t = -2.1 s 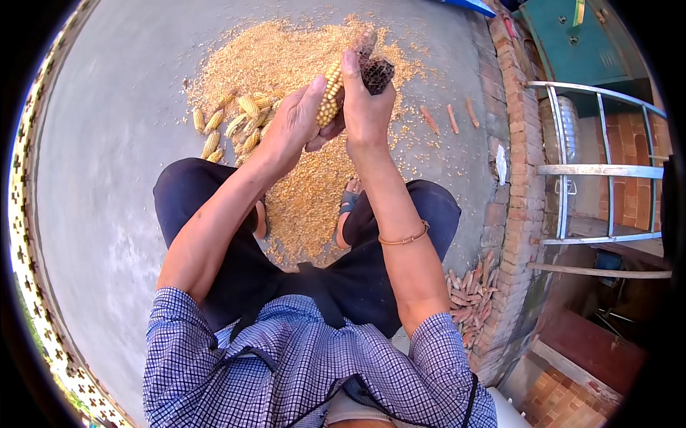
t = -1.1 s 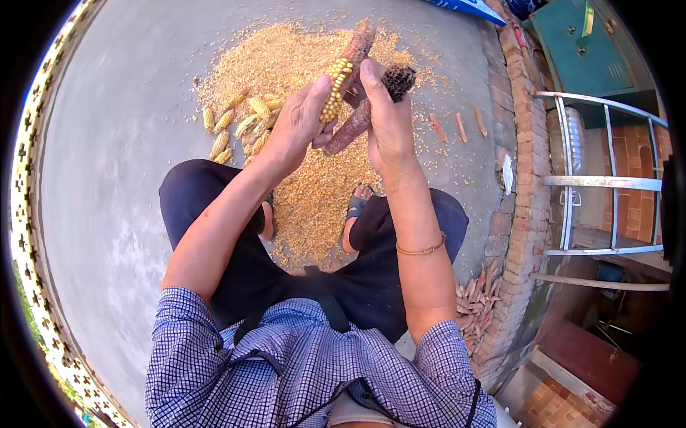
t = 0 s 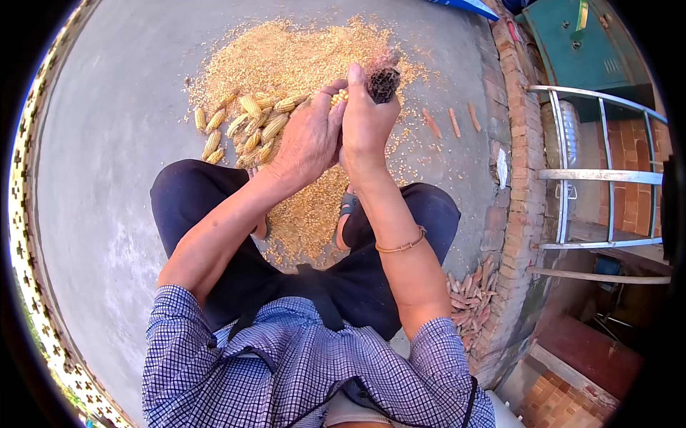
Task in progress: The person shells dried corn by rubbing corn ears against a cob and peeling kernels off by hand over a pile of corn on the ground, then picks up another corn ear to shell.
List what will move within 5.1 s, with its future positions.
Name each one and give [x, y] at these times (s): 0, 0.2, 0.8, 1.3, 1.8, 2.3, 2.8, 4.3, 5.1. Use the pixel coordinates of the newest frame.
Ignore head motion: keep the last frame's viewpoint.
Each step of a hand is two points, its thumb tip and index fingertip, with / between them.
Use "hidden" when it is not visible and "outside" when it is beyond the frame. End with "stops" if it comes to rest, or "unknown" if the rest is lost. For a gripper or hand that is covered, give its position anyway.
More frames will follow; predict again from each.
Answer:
partly shelled reddish corn cob: [359, 83] [353, 85] [367, 75] [335, 77] [345, 85] [344, 70] [330, 73] [325, 71] [322, 76]
bare cob with dark end: [382, 86] [379, 85] [379, 86] [357, 105] [364, 86] [351, 90] [353, 100] [340, 107] [339, 107]
left hand: [346, 104]/[336, 93] [337, 89]/[347, 106] [335, 102]/[331, 103] [313, 80]/[325, 92] [327, 94]/[334, 93] [323, 89]/[327, 95] [316, 77]/[330, 95] [308, 73]/[332, 84] [309, 76]/[329, 85]
right hand: [356, 65]/[351, 73] [356, 62]/[356, 70] [351, 66]/[354, 74] [353, 56]/[343, 55] [338, 66]/[338, 72] [324, 68]/[327, 80] [349, 54]/[338, 66] [325, 55]/[321, 66] [325, 56]/[318, 72]

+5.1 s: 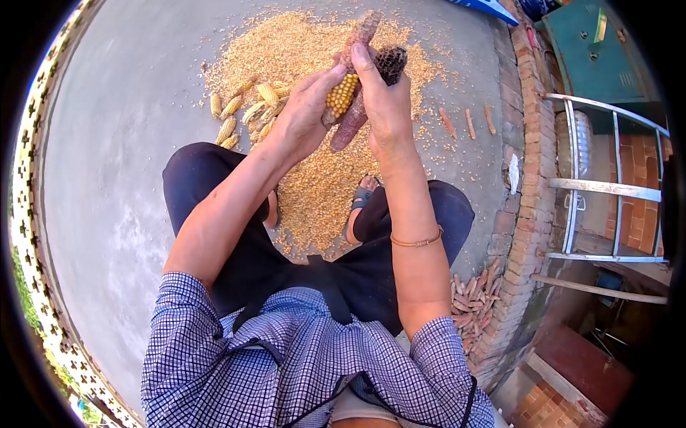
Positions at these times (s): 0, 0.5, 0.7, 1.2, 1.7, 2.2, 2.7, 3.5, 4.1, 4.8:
partly shelled reddish corn cob: [350, 66] [353, 70] [345, 63] [351, 72] [364, 59] [356, 55] [340, 67] [345, 62] [353, 69] [359, 66]
bare cob with dark end: [367, 98] [367, 91] [363, 100] [369, 90] [377, 78] [357, 94] [368, 96] [372, 96] [374, 74] [382, 77]
left hand: [338, 66]/[357, 76] [339, 71]/[360, 78] [330, 58]/[351, 70] [336, 68]/[355, 74] [345, 78]/[363, 86] [348, 73]/[362, 83] [333, 65]/[349, 69] [338, 65]/[354, 68] [346, 74]/[362, 75] [349, 69]/[368, 77]
right hand: [357, 47]/[348, 62] [353, 48]/[352, 66] [348, 49]/[344, 66] [352, 49]/[351, 67] [351, 57]/[357, 70] [333, 54]/[343, 70] [359, 41]/[350, 62] [371, 41]/[358, 60] [352, 52]/[357, 67] [361, 50]/[361, 68]

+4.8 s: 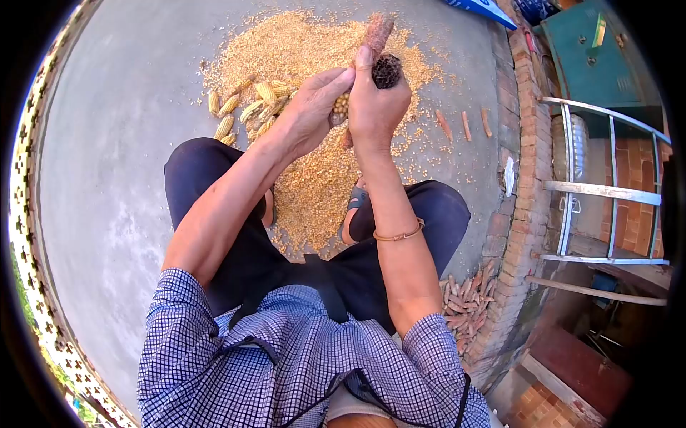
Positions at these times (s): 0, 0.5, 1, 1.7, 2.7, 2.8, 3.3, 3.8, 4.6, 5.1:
partly shelled reddish corn cob: [360, 66] [354, 49] [349, 59] [355, 62] [355, 75] [358, 80] [360, 74] [312, 73] [377, 106] [389, 110]
bare cob with dark end: [383, 77] [352, 79] [376, 97] [364, 104] [366, 101] [375, 97] [372, 112] [377, 130] [433, 94] [450, 89]
left hand: [351, 68]/[369, 77] [341, 61]/[361, 68] [340, 58]/[359, 61] [349, 76]/[361, 85] [357, 81]/[362, 88] [361, 86]/[359, 98] [360, 91]/[361, 64] [312, 47]/[322, 55] [378, 131]/[353, 123] [391, 128]/[379, 134]
right hand: [363, 51]/[361, 68] [324, 59]/[352, 58] [377, 42]/[367, 51] [355, 55]/[355, 76] [358, 51]/[355, 73] [359, 52]/[360, 69] [397, 61]/[390, 64] [357, 81]/[353, 93] [406, 62]/[408, 62] [429, 59]/[420, 65]

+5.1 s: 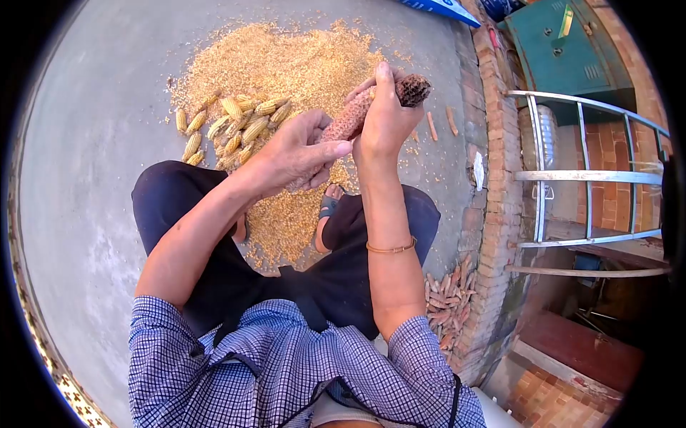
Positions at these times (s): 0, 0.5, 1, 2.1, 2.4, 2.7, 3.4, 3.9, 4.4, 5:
partly shelled reddish corn cob: [347, 120] [352, 121] [327, 132] [320, 100] [323, 102] [323, 106] [317, 125] [327, 120] [313, 129] [355, 111]
bare cob with dark end: [407, 93] [408, 98] [391, 100] [363, 110] [367, 114] [372, 116] [371, 115] [376, 115] [360, 117] [395, 121]
left hand: [349, 137]/[339, 144] [346, 138]/[331, 145] [315, 100]/[340, 140] [306, 110]/[298, 81] [300, 112]/[300, 81] [300, 116]/[304, 84] [302, 90]/[330, 124] [313, 105]/[331, 123] [308, 93]/[327, 106] [285, 104]/[287, 98]
right hand: [385, 65]/[376, 73] [390, 65]/[376, 78] [402, 57]/[378, 60] [353, 73]/[342, 57] [360, 89]/[348, 56] [361, 95]/[348, 62] [353, 86]/[348, 64] [362, 77]/[365, 66] [331, 89]/[335, 76] [382, 82]/[384, 83]

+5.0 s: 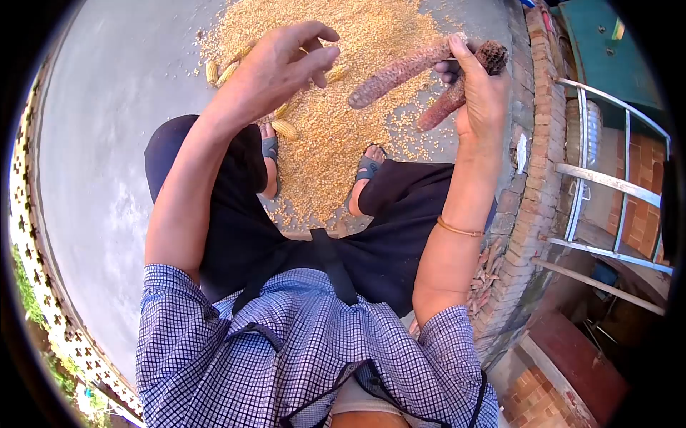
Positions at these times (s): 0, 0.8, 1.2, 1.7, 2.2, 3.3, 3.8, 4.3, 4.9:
partly shelled reddish corn cob: [405, 71] [372, 108] stops
bare cob with dark end: [463, 88] [439, 72] [454, 84] [450, 78] [436, 81] [422, 86] [446, 85] [449, 83] [396, 87]
full yellow corn ear: [294, 82] [294, 82] [294, 82] [294, 82] [273, 65] [342, 7] [341, 41] [353, 75] [335, 42]
left hand: [336, 50]/[337, 44] [248, 112]/[246, 111] [285, 100]/[287, 90] [291, 90]/[297, 87] [272, 62]/[277, 52] outside [316, 19]/outside [380, 106]/[380, 58] [369, 40]/[371, 11]
right hand: [452, 41]/[452, 42] [409, 67]/[425, 50] [421, 74]/[433, 54] [416, 73]/[429, 53] [407, 74]/[419, 55] [398, 50]/[391, 21] [410, 57]/[414, 26] [390, 76]/[397, 37] [347, 77]/[355, 57]

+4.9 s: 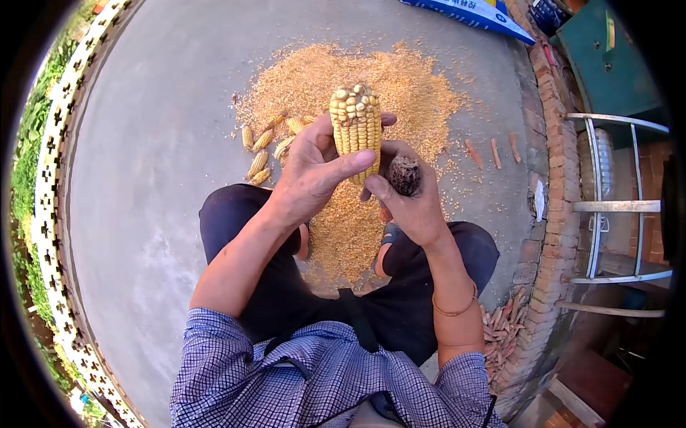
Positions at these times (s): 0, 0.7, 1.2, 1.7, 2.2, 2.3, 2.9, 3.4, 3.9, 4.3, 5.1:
bare cob with dark end: [402, 179] [382, 191] [371, 205] [376, 196] [378, 205] [382, 206] [377, 206] [397, 198] [400, 199] [405, 206] [402, 206]
full yellow corn ear: [356, 133] [343, 154] [341, 177] [341, 166] [349, 175] [351, 173] [359, 171] [365, 166] [369, 172] [378, 179] [373, 183]
left hand: [376, 153]/[379, 115] [321, 99]/[359, 91] [330, 110]/[361, 125] [315, 96]/[351, 110] [342, 115]/[368, 133] [340, 107]/[369, 130] [353, 112]/[379, 124] [348, 104]/[381, 118] [356, 117]/[384, 125] [346, 110]/[386, 115] [353, 111]/[378, 127]
right hand: [364, 174]/[370, 153] [338, 207]/[345, 168] [330, 226]/[331, 186] [331, 214]/[341, 175] [333, 221]/[340, 180] [335, 218]/[342, 175] [343, 206]/[359, 169] [353, 207]/[361, 176] [354, 207]/[360, 175] [378, 206]/[366, 188] [367, 206]/[363, 190]

